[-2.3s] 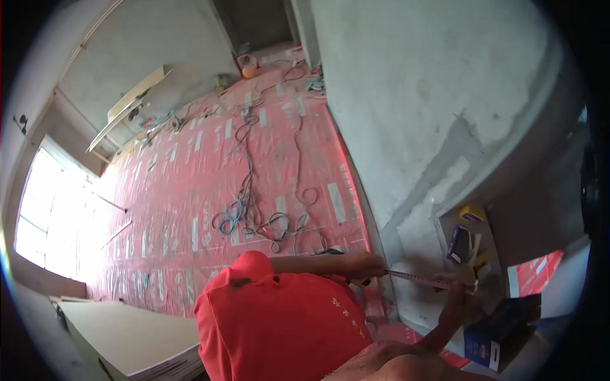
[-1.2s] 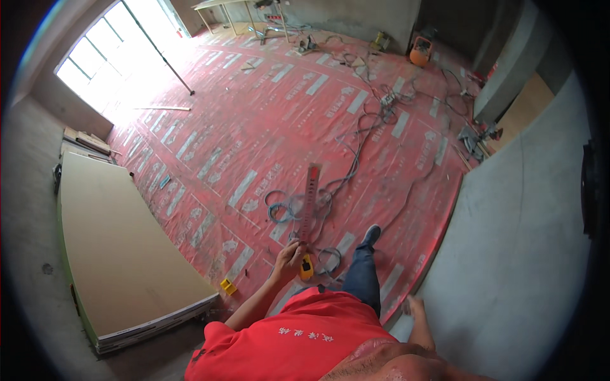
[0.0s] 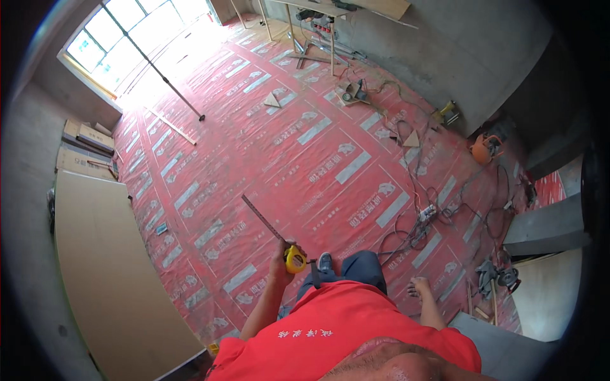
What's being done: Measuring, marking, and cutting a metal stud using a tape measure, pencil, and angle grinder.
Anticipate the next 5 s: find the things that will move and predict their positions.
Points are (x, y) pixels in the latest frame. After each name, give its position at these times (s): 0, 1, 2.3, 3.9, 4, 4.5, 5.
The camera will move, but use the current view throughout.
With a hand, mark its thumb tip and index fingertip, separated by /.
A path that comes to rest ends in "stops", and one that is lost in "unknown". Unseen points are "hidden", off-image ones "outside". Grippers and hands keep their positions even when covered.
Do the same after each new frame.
yellow tape measure: (295, 258) (263, 91) hidden outside stops
yellow utility knife: hidden hidden (346, 8) outside outside outside outside
short wooden pencil: hidden hidden (336, 10) outside outside outside outside
left hand: (280, 241)/(292, 245) (252, 96)/(256, 90) (305, 5)/(305, 1) outside outside outside outside
right hand: (411, 279)/(410, 281) (340, 62)/(341, 65) (335, 11)/(336, 12) outside outside outside outside

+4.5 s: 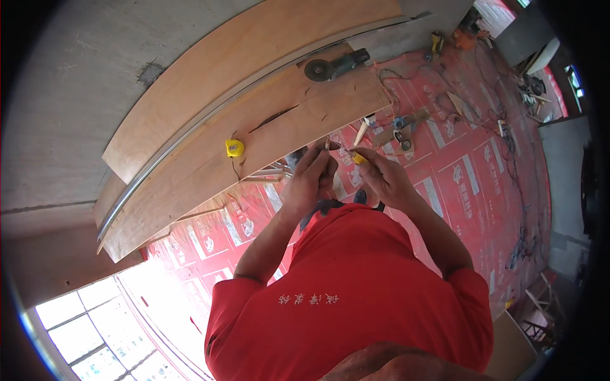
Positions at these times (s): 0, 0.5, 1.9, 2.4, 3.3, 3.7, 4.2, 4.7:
yellow utility knife: (356, 158) (361, 158) (352, 145) (352, 144) (355, 140) stops
short wooden pencil: (328, 146) (345, 145) (338, 133) (339, 131) (341, 125) (344, 128) (345, 125) (341, 128)
left hand: (321, 152)/(335, 149) (341, 159)/(351, 155) (339, 145)/(342, 127) (338, 144)/(344, 133) (341, 136)/(345, 126) (342, 136)/(345, 129) (344, 135)/(347, 125) (340, 139)/(346, 131)
right hand: (364, 167)/(358, 157) (365, 171)/(369, 148) (355, 159)/(362, 135) (354, 157)/(361, 132) (357, 153)/(363, 131) stops

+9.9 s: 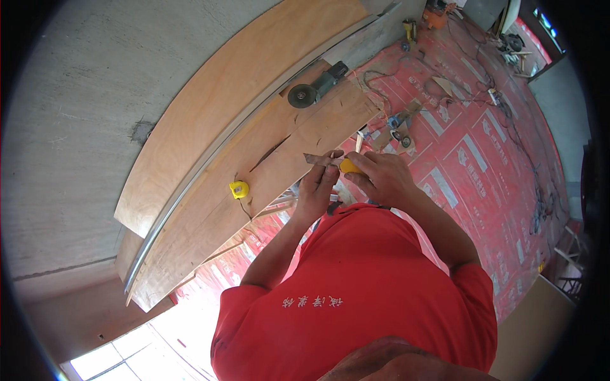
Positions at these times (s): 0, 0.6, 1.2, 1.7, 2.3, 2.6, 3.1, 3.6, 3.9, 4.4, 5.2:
short wooden pencil: (332, 155) (327, 165) (324, 161) (322, 162) (323, 158) (323, 162) (325, 161) (325, 161) (324, 161) (322, 163) (328, 168)

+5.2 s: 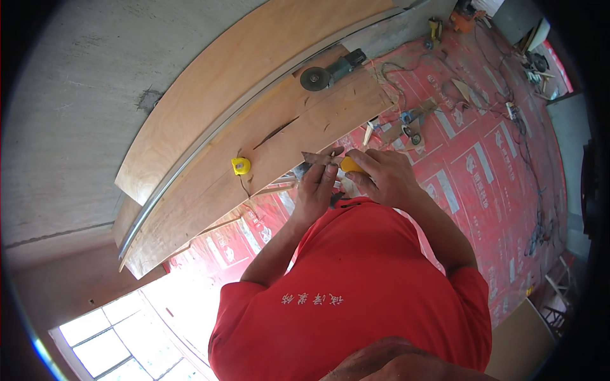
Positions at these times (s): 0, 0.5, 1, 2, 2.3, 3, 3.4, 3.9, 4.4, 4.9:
yellow tape measure: (241, 166) (241, 166) (241, 166) (241, 167) (262, 158) (340, 117) (350, 107) stops
yellow utility knife: (347, 164) (354, 165) (291, 114) (245, 94) stops
short wooden pencil: (332, 156) (337, 160) (282, 187) (420, 164) (499, 181) (481, 76) (433, 20) hidden hidden hidden
long metal stud: (229, 116) (229, 116) (229, 116) (229, 116) (229, 116) (229, 116) (229, 116) (312, 64) (324, 35) (343, 32)
left hand: (334, 166)/(336, 152) (340, 168)/(342, 158) (281, 189)/(286, 187) (249, 168)/(233, 164) (251, 150)/(248, 153) (343, 123)/(319, 118) (367, 103)/(351, 99) (399, 40)/(389, 40) (356, 24)/(347, 37) (336, 27)/(332, 27)
right hand: (353, 176)/(353, 154) (361, 175)/(359, 154) (299, 117)/(297, 106) (408, 155)/(405, 157) (495, 172)/(490, 171) (474, 70)/(470, 72) (426, 19)/(425, 18) (390, 27)/(391, 26) (397, 4)/(399, 3) outside

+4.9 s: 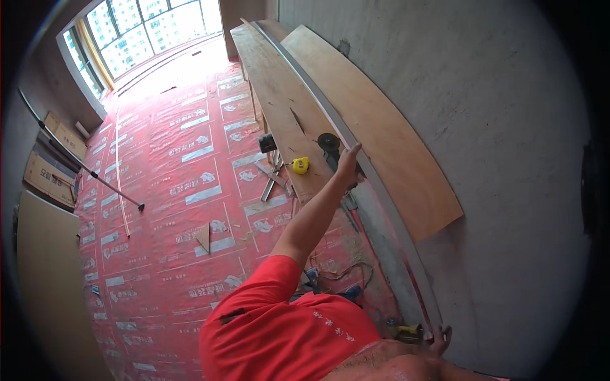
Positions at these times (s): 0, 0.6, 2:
long metal stud: (341, 131) (323, 144) (275, 181)
left hand: (360, 145)/(363, 148) (334, 155)/(321, 143) (311, 222)/(290, 216)
right hand: (438, 328)/(440, 331) (422, 350)/(423, 353) (390, 232)/(402, 225)

